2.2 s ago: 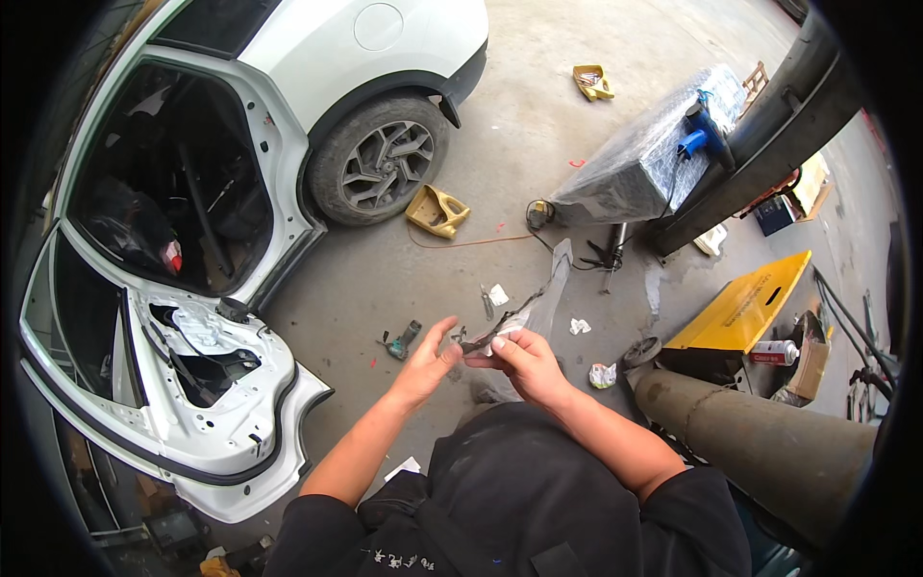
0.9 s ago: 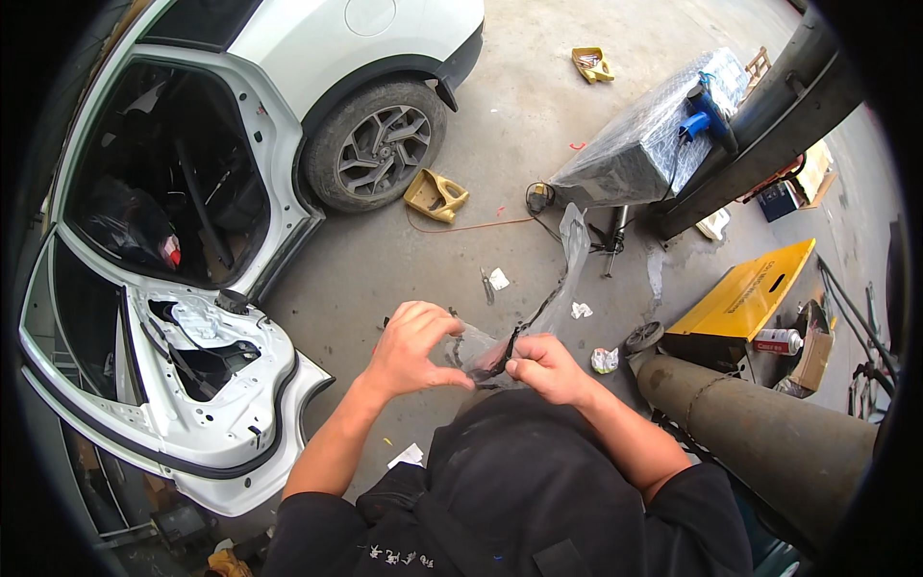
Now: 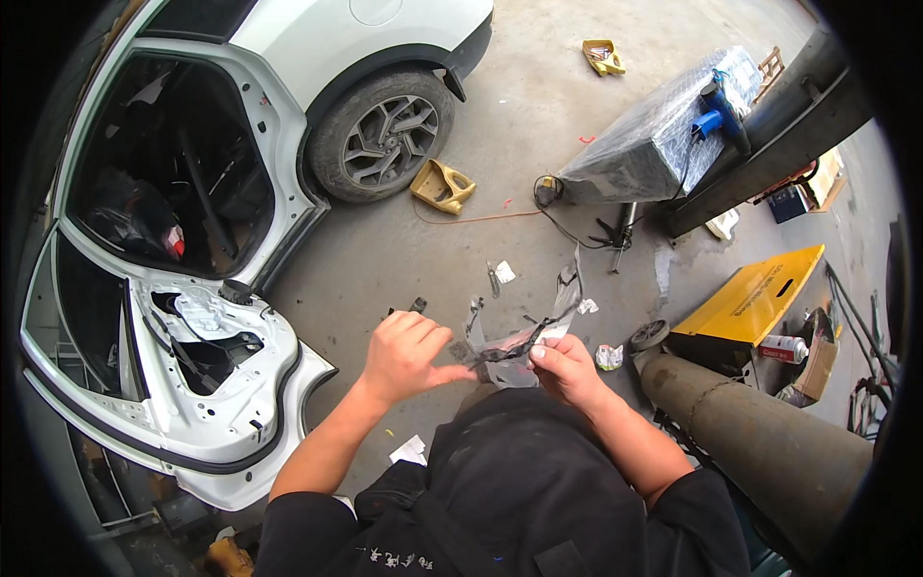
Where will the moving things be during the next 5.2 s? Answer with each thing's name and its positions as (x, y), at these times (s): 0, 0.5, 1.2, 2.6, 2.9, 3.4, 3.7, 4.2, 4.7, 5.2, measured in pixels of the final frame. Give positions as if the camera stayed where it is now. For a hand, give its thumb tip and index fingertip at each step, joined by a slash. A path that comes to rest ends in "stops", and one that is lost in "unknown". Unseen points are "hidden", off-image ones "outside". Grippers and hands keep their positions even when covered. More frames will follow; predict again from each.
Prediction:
translucent plastic sheet with black sealant edge: (525, 343) (549, 327) (547, 344) (567, 347) (568, 345) (577, 346) (580, 336) (564, 336) (544, 339) (500, 303)
left hand: (472, 377)/(441, 341) (479, 377)/(455, 306) (499, 375)/(500, 313) (526, 404)/(529, 305) (514, 391)/(531, 303) (512, 398)/(539, 303) (482, 378)/(519, 289) (464, 350)/(482, 333) (499, 365)/(497, 360) (462, 325)/(455, 324)
right hand: (534, 352)/(520, 356) (542, 346)/(535, 355) (540, 384)/(531, 389) (536, 401)/(528, 397) (538, 395)/(529, 394) (527, 399)/(522, 397) (532, 396)/(531, 393) (542, 385)/(535, 389) (569, 337)/(558, 351) (574, 279)/(561, 290)

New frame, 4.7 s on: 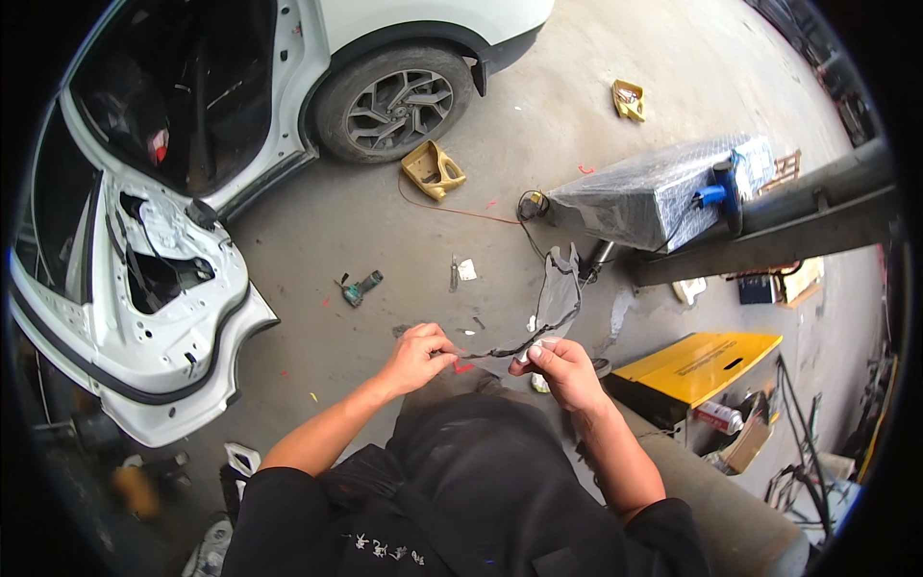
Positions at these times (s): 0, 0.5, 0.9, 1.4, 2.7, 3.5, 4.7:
translucent plastic sheet with black sealant edge: (505, 346) (475, 299) (445, 251) (358, 121) (190, 70) (148, 164) (140, 168)
left hand: (452, 359)/(451, 353) (430, 311)/(425, 308) (359, 189)/(352, 187) (259, 69)/(255, 71) (132, 196)/(134, 200) (182, 278)/(181, 278) (127, 200)/(129, 203)
right hand: (532, 350)/(517, 361) (554, 297)/(537, 304) (553, 210)/(566, 185) (479, 104)/(475, 90) (169, 2)/(168, 2) (119, 130)/(117, 129) (123, 148)/(124, 150)

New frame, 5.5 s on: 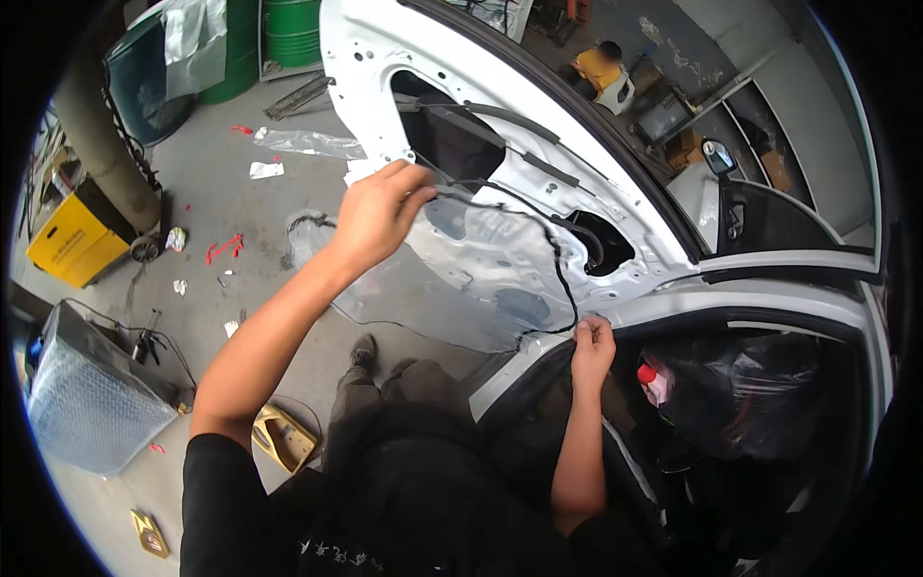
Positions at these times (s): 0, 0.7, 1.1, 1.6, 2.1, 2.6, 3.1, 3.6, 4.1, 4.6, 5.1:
translucent plastic sheet with black sealant edge: (447, 271) (449, 290) (467, 312) (513, 337) (554, 339) (536, 270) (522, 223) (522, 239) (514, 226) (526, 224) (449, 187)
left hand: (429, 192)/(424, 186) (466, 198)/(459, 191) (458, 215)/(452, 205) (372, 284)/(377, 264) (391, 280)/(394, 276) (345, 126)/(341, 125) (349, 60)/(346, 60) (363, 58)/(358, 56) (354, 61)/(350, 60) (359, 54)/(355, 51) (413, 57)/(413, 54)
right hand: (579, 324)/(581, 321) (564, 243)/(569, 238) (589, 239)/(592, 213) (747, 275)/(756, 244) (780, 307)/(783, 289) (724, 332)/(724, 326) (703, 328)/(702, 322) (655, 315)/(652, 314) (648, 296)/(645, 294) (650, 289)/(648, 286) (528, 318)/(538, 304)

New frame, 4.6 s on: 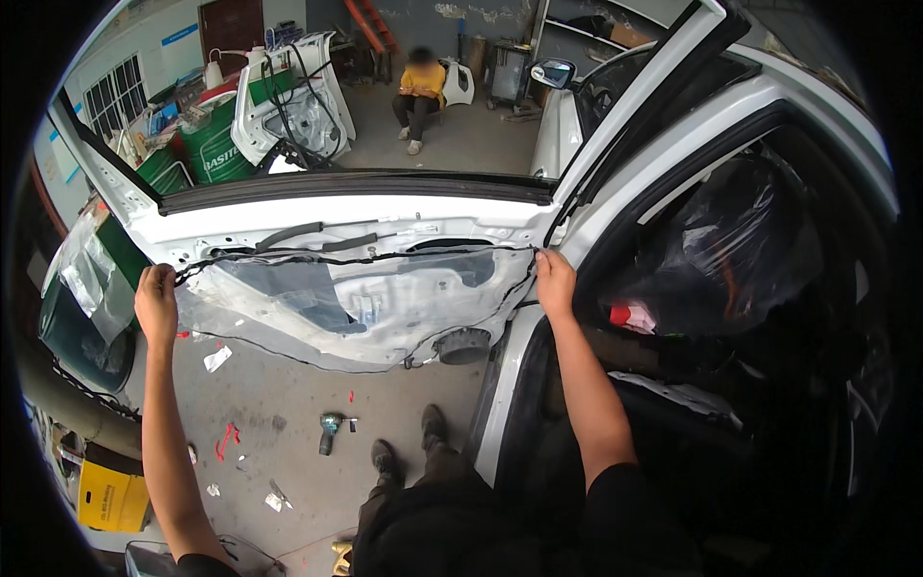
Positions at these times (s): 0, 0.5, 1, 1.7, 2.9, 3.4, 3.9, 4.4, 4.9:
translucent plastic sheet with black sealant edge: (361, 306) (271, 332) (165, 345) (262, 397) (368, 312) (364, 311) (355, 319) (359, 327) (366, 314)
left hand: (169, 274)/(167, 273) (179, 269)/(178, 267) (105, 231)/(106, 225) (92, 314)/(91, 311) (162, 267)/(159, 264) (169, 275)/(167, 274) (173, 285)/(169, 283) (171, 297)/(169, 295) (171, 269)/(168, 268)
right hand: (541, 255)/(540, 253) (466, 355)/(467, 336) (313, 421)/(332, 405) (450, 357)/(455, 350) (525, 260)/(527, 257) (518, 259)/(516, 257) (517, 266)/(523, 262) (520, 272)/(524, 270) (522, 254)/(526, 257)

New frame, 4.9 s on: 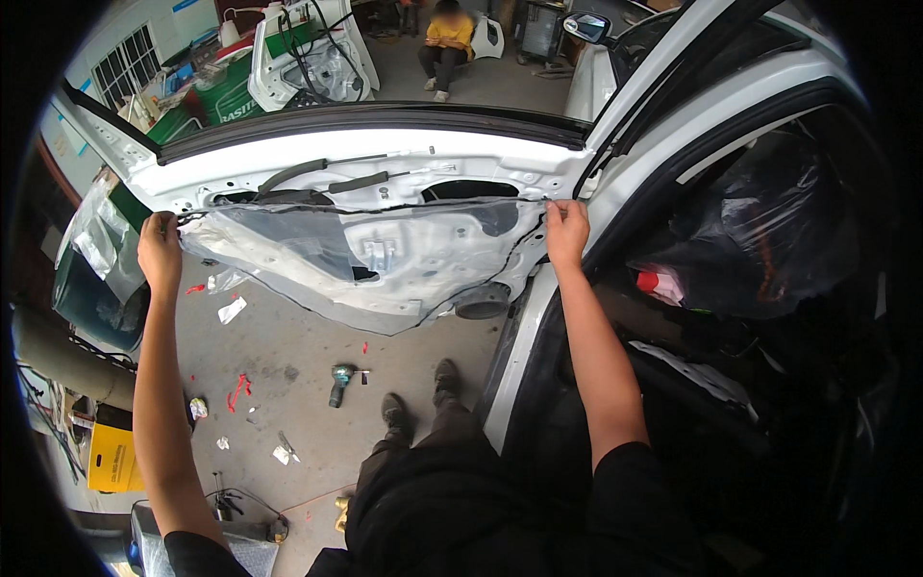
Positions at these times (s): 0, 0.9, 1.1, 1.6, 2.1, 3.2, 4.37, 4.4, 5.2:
translucent plastic sheet with black sealant edge: (375, 260) (373, 249) (372, 252) (375, 249) (371, 246) (373, 248) (375, 241) stops
left hand: (171, 219)/(169, 218) (175, 197)/(173, 199) (173, 206)/(171, 206) (176, 201)/(174, 202) (174, 199)/(171, 198) (173, 195)/(171, 196) (181, 193)/(177, 194) stops
right hand: (550, 204)/(554, 208) (558, 205)/(561, 205) (557, 214)/(560, 213) (552, 203)/(556, 205) (547, 198)/(552, 203) (554, 207)/(559, 210) (547, 196)/(555, 202) (547, 196)/(556, 202) (497, 188)/(501, 197)

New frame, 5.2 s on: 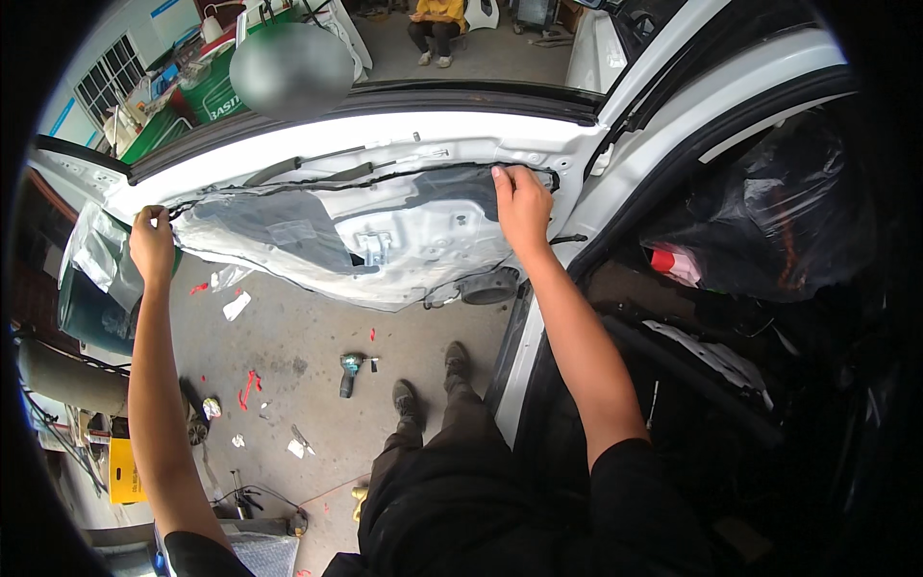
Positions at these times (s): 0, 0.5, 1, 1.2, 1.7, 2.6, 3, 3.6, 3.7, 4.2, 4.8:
left hand: (161, 210)/(159, 211) (168, 226)/(165, 228) (159, 226)/(155, 229) (156, 226)/(154, 229) (151, 224)/(149, 226) (154, 213)/(153, 215) (155, 208)/(154, 211) (158, 208)/(155, 210) (156, 211)/(153, 211) (160, 212)/(157, 214) (158, 242)/(157, 242)
right hand: (497, 171)/(503, 181) (488, 163)/(499, 177) (509, 253)/(522, 241) (516, 256)/(524, 238) (517, 257)/(521, 257) (523, 251)/(528, 256) (523, 247)/(528, 253) (526, 255)/(532, 262) (515, 267)/(520, 276) (488, 277)/(488, 278) (462, 288)/(463, 285)

